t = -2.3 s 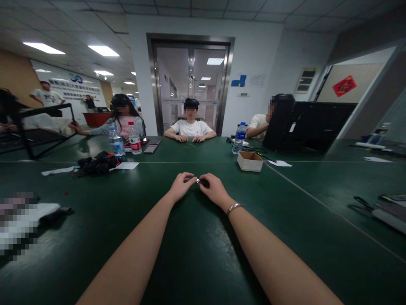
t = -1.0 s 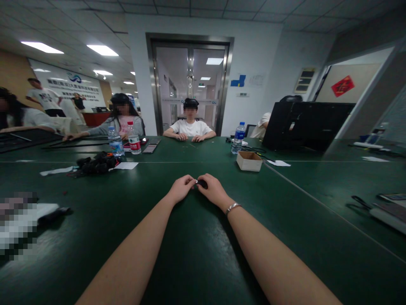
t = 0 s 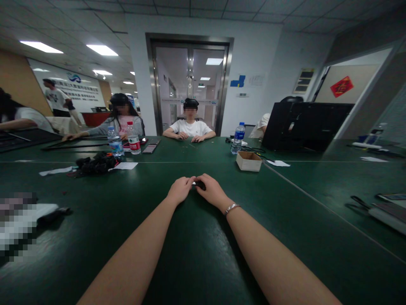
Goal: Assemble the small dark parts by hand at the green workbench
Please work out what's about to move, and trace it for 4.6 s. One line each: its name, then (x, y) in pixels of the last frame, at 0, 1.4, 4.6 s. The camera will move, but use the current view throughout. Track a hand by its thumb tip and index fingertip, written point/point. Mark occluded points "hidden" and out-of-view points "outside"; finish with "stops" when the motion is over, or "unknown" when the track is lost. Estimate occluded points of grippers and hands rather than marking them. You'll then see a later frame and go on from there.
black USB stick with silver plug: (60, 212) (60, 212) (116, 192)
left hand: (194, 177)/(191, 189) (195, 180)/(195, 184) (125, 191)/(125, 193)

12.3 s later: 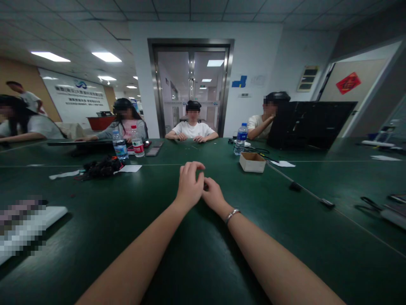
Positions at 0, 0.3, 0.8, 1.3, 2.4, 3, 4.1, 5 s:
black USB stick with silver plug: (206, 186) (199, 185) (200, 186) (200, 185) (198, 182) (198, 183) (199, 183) (197, 186)
left hand: (200, 174)/(202, 172) (191, 181)/(192, 180) (194, 184)/(193, 180) (192, 180)/(192, 185) (197, 181)/(195, 183) (198, 182)/(197, 184) (197, 183)/(195, 182) (191, 179)/(190, 192)

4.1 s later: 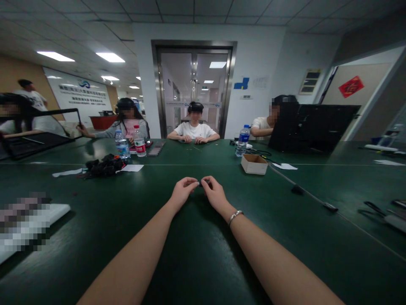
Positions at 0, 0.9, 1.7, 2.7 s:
left hand: (198, 183)/(197, 182) (193, 180)/(191, 192) (195, 182)/(195, 187) (195, 180)/(192, 193)
right hand: (202, 181)/(201, 182) (200, 191)/(197, 185) stops

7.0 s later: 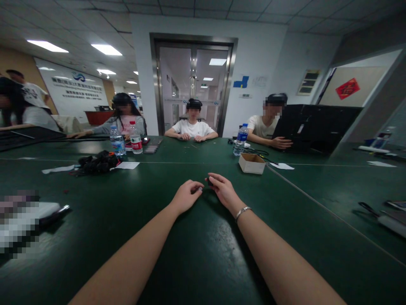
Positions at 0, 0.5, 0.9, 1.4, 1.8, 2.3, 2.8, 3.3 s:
small black USB stick: (209, 180) (200, 182) stops
left hand: (200, 191)/(204, 188) (197, 183)/(194, 180) (197, 182)/(194, 180) (197, 183)/(194, 180) (197, 184)/(194, 180) (197, 183)/(194, 181) (198, 182)/(194, 182) (194, 178)/(193, 178)
right hand: (209, 178)/(209, 175) (204, 187)/(205, 179) (203, 188)/(203, 180) (202, 184)/(202, 182) (203, 181)/(203, 183) (203, 185)/(202, 181) (203, 185)/(202, 181) (203, 181)/(202, 182)

